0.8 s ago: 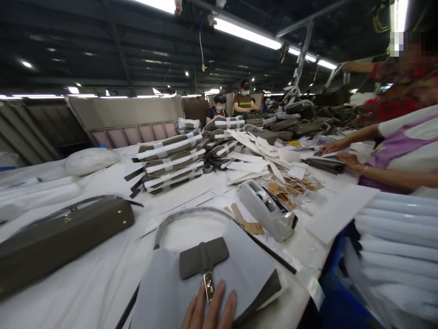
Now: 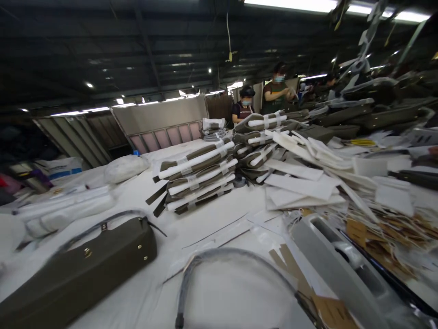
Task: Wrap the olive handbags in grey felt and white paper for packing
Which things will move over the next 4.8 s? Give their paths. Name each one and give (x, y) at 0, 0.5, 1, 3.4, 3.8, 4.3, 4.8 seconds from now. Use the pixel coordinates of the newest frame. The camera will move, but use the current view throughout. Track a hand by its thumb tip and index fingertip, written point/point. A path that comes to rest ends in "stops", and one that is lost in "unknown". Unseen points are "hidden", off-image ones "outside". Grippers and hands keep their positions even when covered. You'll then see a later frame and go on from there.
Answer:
flat white foam strip: hidden hidden hidden (320, 211) hidden outside outside

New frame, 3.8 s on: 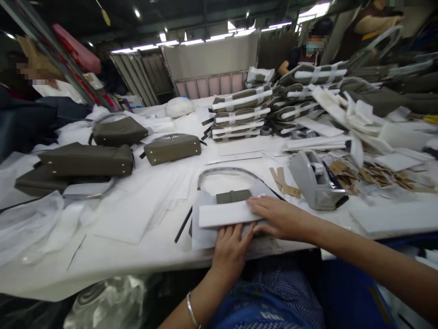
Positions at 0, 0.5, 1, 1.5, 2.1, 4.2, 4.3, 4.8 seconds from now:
flat white foam strip: (229, 214) (231, 189) (220, 210) (222, 214) (229, 218) (238, 217) stops
left hand: (243, 238)/(255, 222) (244, 238)/(255, 222) (243, 239)/(255, 223) (244, 239)/(255, 222) (246, 239)/(254, 226) (236, 230)/(247, 214) stops
right hand: (256, 225)/(248, 214) (246, 200)/(238, 185) (244, 212)/(222, 194) (242, 215)/(225, 204) (247, 231)/(233, 208) (411, 257)/(393, 247) (430, 265)/(411, 251) (299, 215)/(289, 209)

